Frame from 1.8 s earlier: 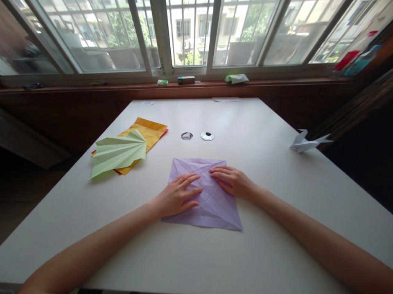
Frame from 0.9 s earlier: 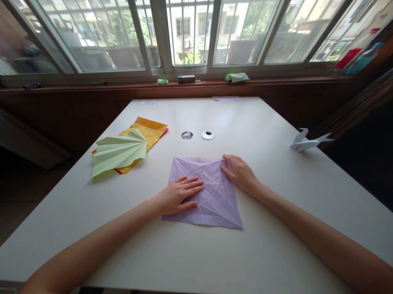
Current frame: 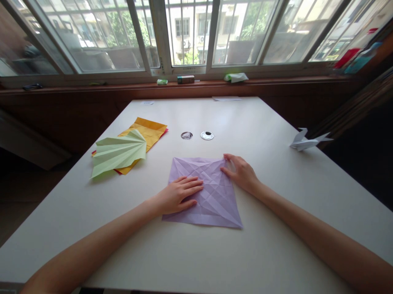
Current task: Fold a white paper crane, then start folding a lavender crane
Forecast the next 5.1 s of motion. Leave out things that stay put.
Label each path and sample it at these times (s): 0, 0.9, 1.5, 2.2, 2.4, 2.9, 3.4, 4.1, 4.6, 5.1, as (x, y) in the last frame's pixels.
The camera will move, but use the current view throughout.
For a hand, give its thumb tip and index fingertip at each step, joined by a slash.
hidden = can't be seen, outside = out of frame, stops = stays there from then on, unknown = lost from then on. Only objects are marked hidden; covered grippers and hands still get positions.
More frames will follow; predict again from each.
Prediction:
lavender origami paper: (202, 192) (201, 187) (200, 184) (199, 175) (201, 175) (205, 183) (211, 187) (191, 217) (209, 240) (208, 239)
left hand: (196, 203)/(206, 189) (196, 199)/(204, 186) (195, 195)/(202, 181) (179, 168)/(179, 172) (179, 169)/(180, 171) (178, 171)/(180, 169) (172, 177)/(177, 181) (199, 194)/(194, 193) (197, 189)/(198, 187) (196, 189)/(199, 190)
right hand: (223, 167)/(223, 156) (228, 164)/(230, 148) (219, 173)/(216, 162) (222, 172)/(220, 165) (222, 172)/(220, 168) (226, 169)/(224, 167) (229, 163)/(227, 167) (210, 189)/(207, 173) (211, 191)/(208, 181) (211, 187)/(214, 189)

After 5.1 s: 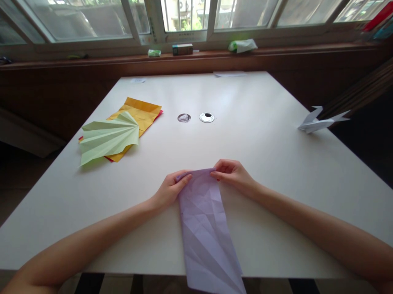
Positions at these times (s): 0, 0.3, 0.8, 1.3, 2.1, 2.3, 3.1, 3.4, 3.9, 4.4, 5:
lavender origami paper: (207, 229) (207, 230) (206, 231) (207, 231) (203, 219) (203, 219) (204, 205) (204, 205) (202, 187) (202, 167) (195, 152)
left hand: (193, 176)/(198, 176) (194, 177)/(198, 176) (195, 179)/(197, 177) (195, 179)/(197, 177) (187, 167)/(184, 170) (186, 167)/(183, 171) (200, 195)/(207, 184) (199, 207)/(215, 201) (203, 224)/(216, 207) (206, 222)/(203, 205) (187, 175)/(188, 165)
right hand: (210, 175)/(214, 176) (211, 176)/(214, 175) (211, 175)/(216, 176) (212, 172)/(216, 177) (215, 167)/(216, 168) (215, 167)/(216, 169) (216, 162)/(217, 164) (216, 161)/(216, 163) (221, 154)/(222, 156) (229, 150)/(227, 146) (225, 155)/(220, 149)

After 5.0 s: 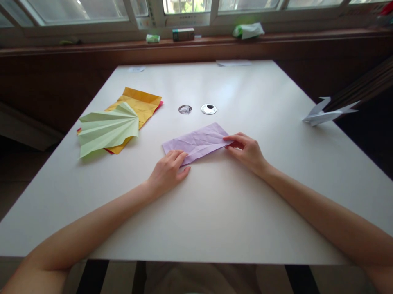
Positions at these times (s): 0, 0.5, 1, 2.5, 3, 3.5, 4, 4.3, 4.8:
lavender origami paper: (196, 144) (199, 144) (202, 171) stops
left hand: (188, 167)/(190, 157) (181, 158)/(183, 158) (179, 158)/(176, 156) (170, 156)/(167, 151) (170, 156)/(168, 153) (170, 156)/(167, 149) (169, 155)/(170, 155) stops
right hand: (228, 146)/(223, 140) (229, 142)/(229, 143) (226, 150)/(228, 151) (228, 154)/(231, 151) stops

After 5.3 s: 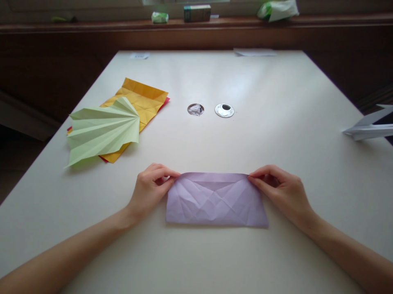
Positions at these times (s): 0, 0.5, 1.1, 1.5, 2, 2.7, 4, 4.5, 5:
left hand: (174, 178)/(180, 177) (178, 181)/(188, 179) (192, 195)/(214, 190) (209, 195)/(209, 193) (209, 211)/(215, 210) (195, 237)/(218, 229) (192, 236)/(216, 228) (175, 236)/(199, 227) (150, 238)/(172, 225)
right hand: (251, 178)/(252, 178) (250, 178)/(250, 180) (250, 186)/(228, 187) (225, 185)/(226, 189) (231, 206)/(215, 200) (220, 210)/(217, 202) (251, 231)/(249, 207) (261, 233)/(261, 210) (260, 229)/(261, 209)

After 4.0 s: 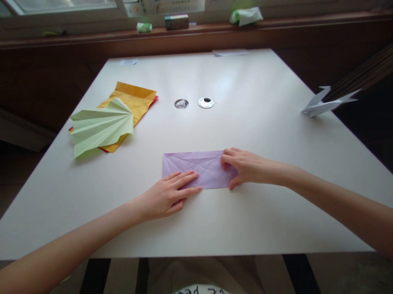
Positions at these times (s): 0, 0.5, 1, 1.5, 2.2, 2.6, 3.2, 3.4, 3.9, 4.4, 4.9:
lavender origami paper: (200, 170) (200, 170) (200, 170) (200, 168) (209, 173) (208, 165) (206, 160) (206, 163) (200, 163) stops
left hand: (184, 197)/(202, 189) (170, 199)/(189, 191) (150, 202)/(167, 190) (158, 189)/(164, 175) (189, 185)/(198, 176) (189, 177)/(191, 181) (191, 166)/(186, 165) (190, 167)/(189, 154) (191, 154)/(183, 138) (187, 150)/(188, 142) (183, 148)/(186, 144)
right hand: (229, 189)/(227, 172) (236, 188)/(236, 172) (236, 187)/(236, 172) (232, 193)/(230, 176) (220, 205)/(215, 192) (243, 214)/(215, 177) (211, 160)/(210, 138) (210, 163)/(205, 145) (209, 156)/(203, 148) (212, 148)/(210, 142) (214, 149)/(214, 141)

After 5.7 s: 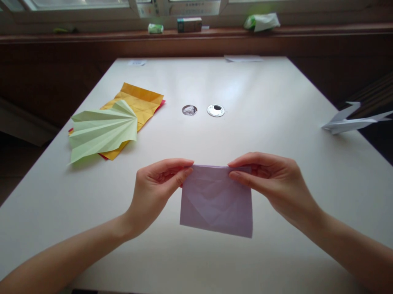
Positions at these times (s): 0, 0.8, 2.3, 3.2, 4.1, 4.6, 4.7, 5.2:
lavender origami paper: (217, 200) (211, 194) (210, 187) (208, 186) (209, 190) stops
left hand: (191, 170)/(191, 162) (183, 166)/(183, 158) (187, 171)/(191, 172) (188, 166)/(192, 164) (194, 176)/(203, 174) (200, 200)/(208, 183) (200, 207)/(208, 182) (191, 207)/(196, 190)
right hand: (230, 175)/(231, 167) (239, 174)/(240, 164) (221, 165)/(221, 168) (223, 163)/(220, 165) (217, 174)/(209, 175) (210, 189)/(210, 182) (210, 194)/(209, 181) (211, 201)/(208, 177)

